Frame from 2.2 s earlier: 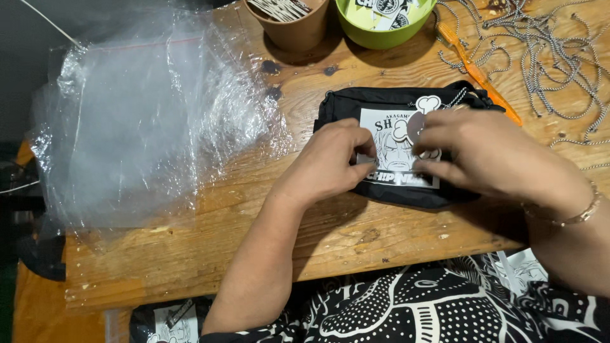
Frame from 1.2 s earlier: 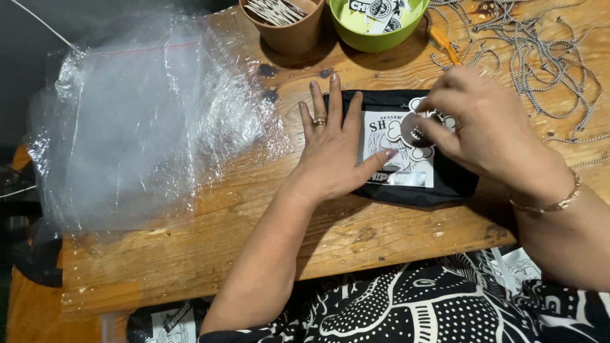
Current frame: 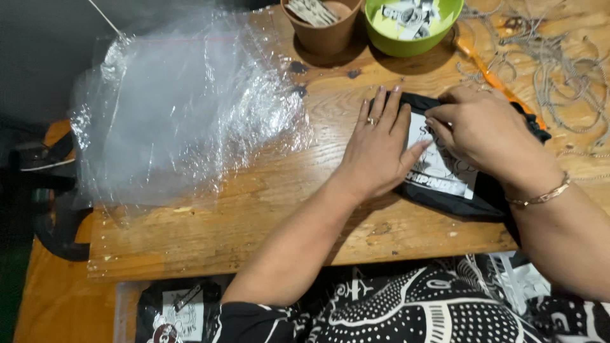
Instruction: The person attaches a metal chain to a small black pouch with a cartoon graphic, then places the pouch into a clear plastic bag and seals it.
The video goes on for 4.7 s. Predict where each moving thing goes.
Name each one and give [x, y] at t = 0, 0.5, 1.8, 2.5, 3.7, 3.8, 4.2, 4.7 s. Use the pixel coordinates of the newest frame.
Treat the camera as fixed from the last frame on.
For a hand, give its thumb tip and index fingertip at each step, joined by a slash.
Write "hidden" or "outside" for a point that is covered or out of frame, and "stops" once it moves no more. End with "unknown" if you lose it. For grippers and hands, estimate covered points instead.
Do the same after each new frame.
black pouch with cartoon graphic: [448, 155] [433, 156] [437, 158] [432, 159] [430, 159] [429, 160] [447, 156] [461, 146]
clear plastic bag: hidden [211, 114] [233, 119] [228, 120] [234, 126] [235, 121] [271, 121] [291, 139]
left hand: [429, 142]/[410, 105] [431, 157]/[413, 111] [353, 129]/[348, 106] [328, 110]/[313, 110] [260, 114]/[261, 101] [272, 110]/[268, 94] [345, 149]/[361, 148] [398, 198]/[401, 196]
right hand: [429, 126]/[431, 120] [425, 120]/[417, 114] [444, 117]/[428, 105] [435, 120]/[423, 108] [434, 120]/[423, 107] [433, 119]/[423, 107] [468, 114]/[448, 83] [465, 64]/[464, 46]

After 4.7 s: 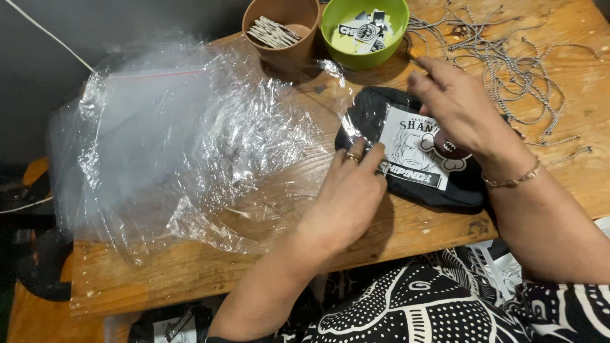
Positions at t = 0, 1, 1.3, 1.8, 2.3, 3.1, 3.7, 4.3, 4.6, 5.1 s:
black pouch with cartoon graphic: [417, 149] [417, 149] [417, 149] [424, 147] [418, 154] [439, 128] [421, 138] [421, 158] [413, 163] [407, 180]
clear plastic bag: [262, 157] [273, 157] [258, 156] [258, 161] [256, 161] [246, 160] [253, 163] [249, 167] [250, 166] [258, 160]
left hand: [371, 203]/[374, 201] [330, 241]/[315, 164] [374, 141]/[342, 145] [366, 130]/[338, 134] [360, 152]/[342, 139] [327, 135]/[332, 134] [330, 135]/[338, 135] [330, 129]/[333, 107] [335, 133]/[339, 112] [360, 131]/[352, 144]
right hand: [413, 74]/[415, 57] [378, 155]/[368, 153] [367, 192]/[353, 187] [422, 107]/[424, 86] [407, 143]/[417, 91] [447, 90]/[445, 72] [428, 100]/[419, 71] [415, 121]/[400, 97] [404, 127]/[386, 105] [392, 149]/[366, 117]

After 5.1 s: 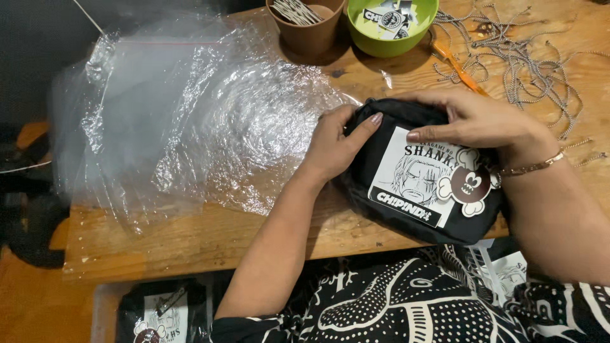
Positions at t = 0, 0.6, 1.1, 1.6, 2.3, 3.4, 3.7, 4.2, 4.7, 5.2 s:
black pouch with cartoon graphic: [419, 171] [426, 166] [425, 160] [428, 169] [422, 157] [387, 129] [383, 135] [374, 129] [353, 127] [332, 132]
clear plastic bag: [272, 138] [271, 138] [270, 137] [281, 131] [275, 129] [290, 123] [289, 124] [294, 122] stops
left hand: [379, 117]/[368, 131] [352, 113]/[347, 105] [344, 121]/[349, 115] [380, 121]/[375, 113] [358, 113]/[360, 111] [363, 113]/[338, 91] [362, 114]/[333, 93] [376, 118]/[343, 99] [390, 129]/[350, 102] [402, 140]/[356, 106]
right hand: [410, 138]/[385, 104] [414, 136]/[394, 120] [416, 125]/[405, 113] [411, 132]/[392, 108] [409, 121]/[393, 95] [394, 89]/[396, 75] [404, 108]/[397, 73] [410, 119]/[412, 111] [394, 120]/[398, 116] [390, 134]/[378, 116]

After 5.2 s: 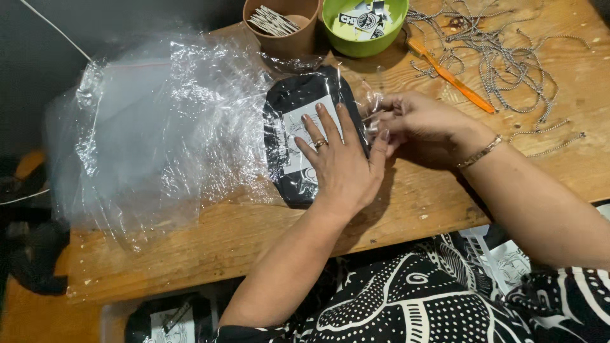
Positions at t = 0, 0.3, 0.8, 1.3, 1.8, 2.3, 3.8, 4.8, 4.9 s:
black pouch with cartoon graphic: [317, 135] [316, 137] [305, 131] [294, 138] [301, 135] [343, 126] [283, 142] [281, 142] [302, 136]
clear plastic bag: [281, 129] [280, 130] [284, 129] [282, 132] [288, 138] [321, 134] [320, 139] [341, 139] [364, 134]
left hand: [385, 138]/[339, 109] [390, 141]/[341, 107] [395, 141]/[339, 109] [389, 140]/[345, 108] [383, 144]/[346, 88] [375, 131]/[341, 104] [396, 135]/[349, 99] [388, 152]/[350, 83] [381, 157]/[353, 82]
right hand: [374, 133]/[361, 116] [369, 144]/[361, 142] [351, 141]/[341, 129] [353, 155]/[344, 139] [374, 112]/[373, 111] [409, 82]/[396, 93] [386, 143]/[336, 138] [429, 148]/[361, 93] [412, 145]/[366, 91]

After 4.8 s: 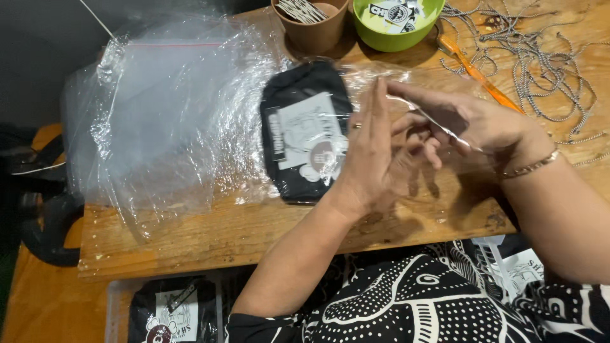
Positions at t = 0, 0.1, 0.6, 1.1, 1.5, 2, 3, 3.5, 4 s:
black pouch with cartoon graphic: [305, 131] [326, 127] [324, 130] [313, 128] [312, 127] [312, 126] [315, 117] stops
clear plastic bag: [367, 133] [392, 130] [398, 131] [392, 131] [393, 131] [394, 132] [388, 129] [385, 131] [380, 129]
left hand: [421, 150]/[382, 75] [413, 155]/[385, 75] [403, 135]/[377, 86] [405, 132]/[378, 89] [406, 129]/[375, 88] [395, 125]/[355, 90] [401, 135]/[380, 99] [409, 143]/[384, 113] [390, 145]/[375, 109]
right hand: [463, 150]/[390, 88] [441, 146]/[395, 86] [388, 146]/[375, 132] [379, 150]/[370, 129] [373, 162]/[359, 111] [372, 185]/[355, 127] [422, 138]/[432, 131] [546, 44]/[534, 31] [351, 139]/[352, 98]

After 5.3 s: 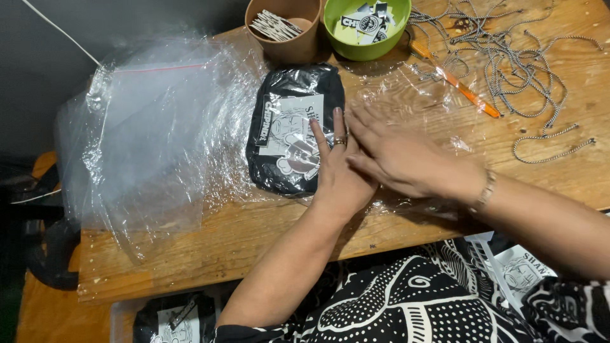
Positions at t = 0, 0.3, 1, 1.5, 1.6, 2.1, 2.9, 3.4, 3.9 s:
left hand: [382, 162]/[373, 122] [391, 159]/[370, 130] [345, 153]/[341, 125] [346, 156]/[321, 118] [348, 158]/[319, 118] [347, 154]/[340, 113] [360, 147]/[355, 111] [373, 158]/[365, 129] [370, 154]/[364, 128]
right hand: [350, 165]/[345, 121] [363, 123]/[374, 89] [364, 176]/[361, 135] [363, 174]/[360, 134] [363, 174]/[361, 136] [365, 174]/[358, 132] [391, 167]/[400, 130] [390, 129]/[401, 97] [372, 136]/[381, 108]

